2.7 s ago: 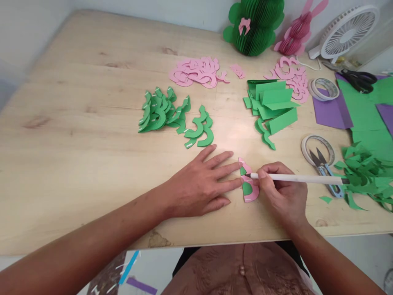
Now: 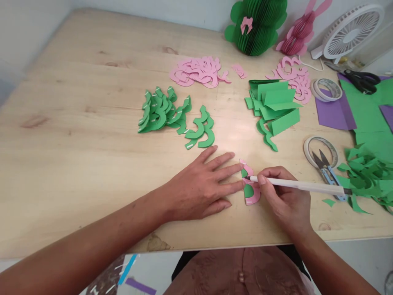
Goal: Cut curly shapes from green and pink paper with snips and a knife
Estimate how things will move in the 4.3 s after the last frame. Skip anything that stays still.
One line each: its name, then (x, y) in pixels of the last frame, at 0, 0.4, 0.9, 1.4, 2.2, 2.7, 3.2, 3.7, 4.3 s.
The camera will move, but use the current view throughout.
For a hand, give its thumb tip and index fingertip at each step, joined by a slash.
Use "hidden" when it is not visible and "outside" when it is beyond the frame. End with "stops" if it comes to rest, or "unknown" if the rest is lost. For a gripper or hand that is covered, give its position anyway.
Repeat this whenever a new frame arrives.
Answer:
white pen with black tip: (299, 184) (298, 184) (296, 184) (296, 184) (298, 185) (301, 186) (302, 186) (302, 186) (309, 186)
right hand: (259, 176)/(259, 182) (259, 175)/(258, 182) (257, 175)/(256, 182) (257, 176)/(257, 183) (260, 176)/(260, 182) (260, 175)/(261, 182) (262, 175)/(262, 181) (262, 175)/(262, 181) (267, 172)/(267, 176)

